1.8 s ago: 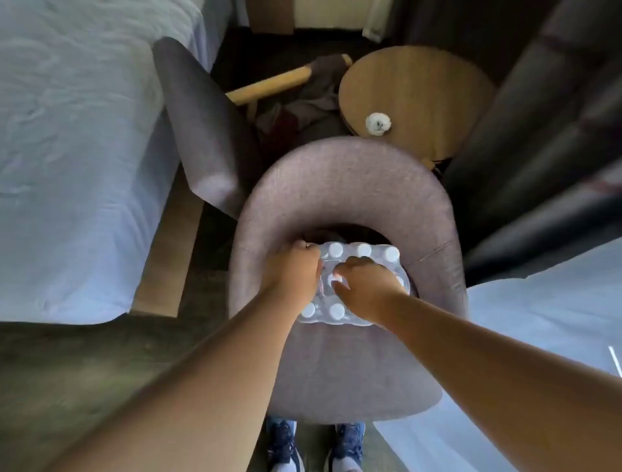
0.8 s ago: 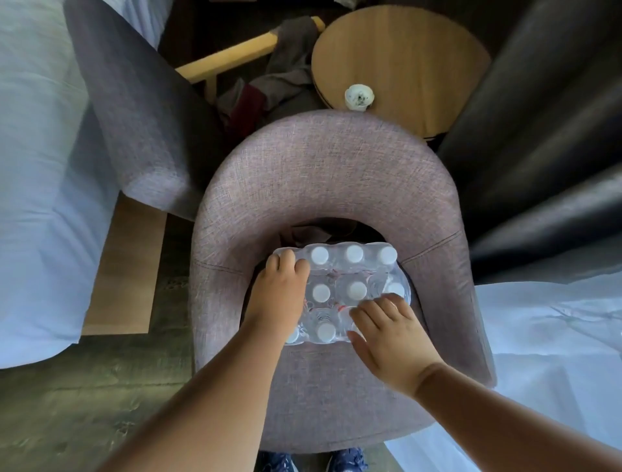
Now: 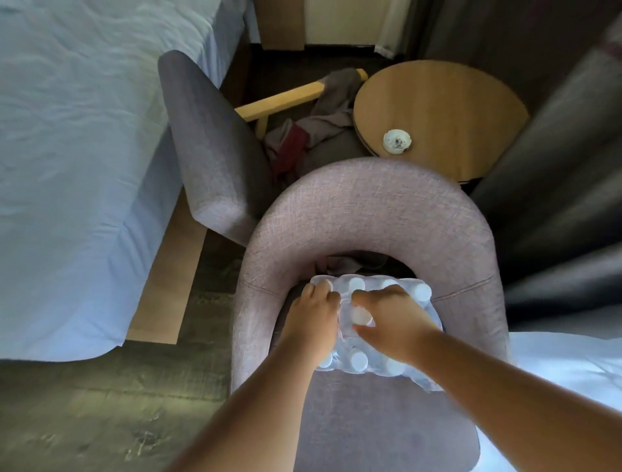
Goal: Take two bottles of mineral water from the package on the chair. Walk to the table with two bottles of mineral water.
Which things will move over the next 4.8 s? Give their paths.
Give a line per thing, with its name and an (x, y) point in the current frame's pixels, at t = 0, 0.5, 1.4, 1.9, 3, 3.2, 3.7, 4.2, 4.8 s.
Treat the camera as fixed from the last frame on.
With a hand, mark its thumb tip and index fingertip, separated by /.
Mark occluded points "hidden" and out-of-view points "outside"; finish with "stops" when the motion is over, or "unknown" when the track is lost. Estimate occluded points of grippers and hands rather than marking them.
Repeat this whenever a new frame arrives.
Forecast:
clear water bottle with red and white label: (359, 319) (365, 285) (355, 242) (347, 252) (349, 279) (350, 277) (350, 274) outside hidden
clear water bottle with red and white label: (387, 327) (387, 327) (387, 327) hidden (384, 278) (387, 293) (392, 273) outside hidden
left hand: (333, 317)/(333, 299) (330, 311)/(336, 299) (373, 269)/(359, 247) (366, 277)/(349, 251) (372, 294)/(359, 272) (368, 296)/(363, 276) (379, 290)/(365, 270) unknown
right hand: (353, 318)/(352, 304) (370, 229)/(377, 232) (365, 162)/(371, 181) (400, 333)/(383, 308) (376, 211)/(379, 227) (372, 239)/(375, 250) (381, 259)/(383, 260) unknown

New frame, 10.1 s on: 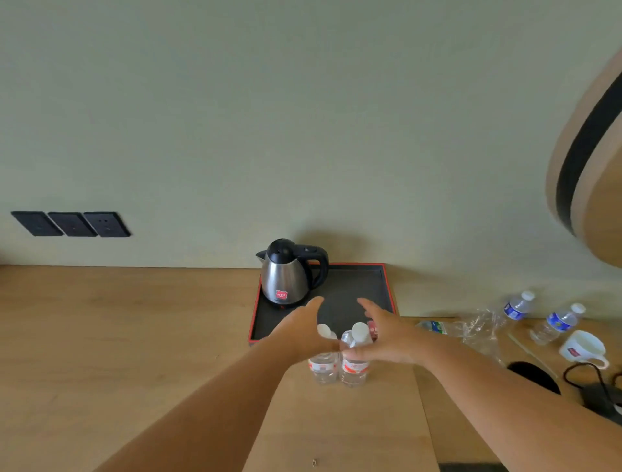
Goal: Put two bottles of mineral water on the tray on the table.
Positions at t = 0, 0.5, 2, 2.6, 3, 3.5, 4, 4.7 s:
clear water bottle with red and white label: (324, 358) (325, 362) (349, 265) (344, 250) stops
clear water bottle with red and white label: (356, 358) (357, 363) (379, 267) (366, 247) (366, 244) (365, 246) (366, 244) (365, 240)
left hand: (346, 347)/(323, 296) (323, 343)/(327, 323) (356, 236)/(356, 227) (347, 231)/(347, 224) (348, 231)/(347, 226) (341, 232)/(343, 231) (345, 226)/(342, 218) (344, 228)/(338, 225)
right hand: (342, 357)/(357, 296) (369, 338)/(358, 327) (383, 244)/(379, 240) (369, 236)/(370, 234) (366, 229)/(366, 227) (362, 230)/(365, 231) (372, 227)/(363, 225) (362, 221)/(366, 221)

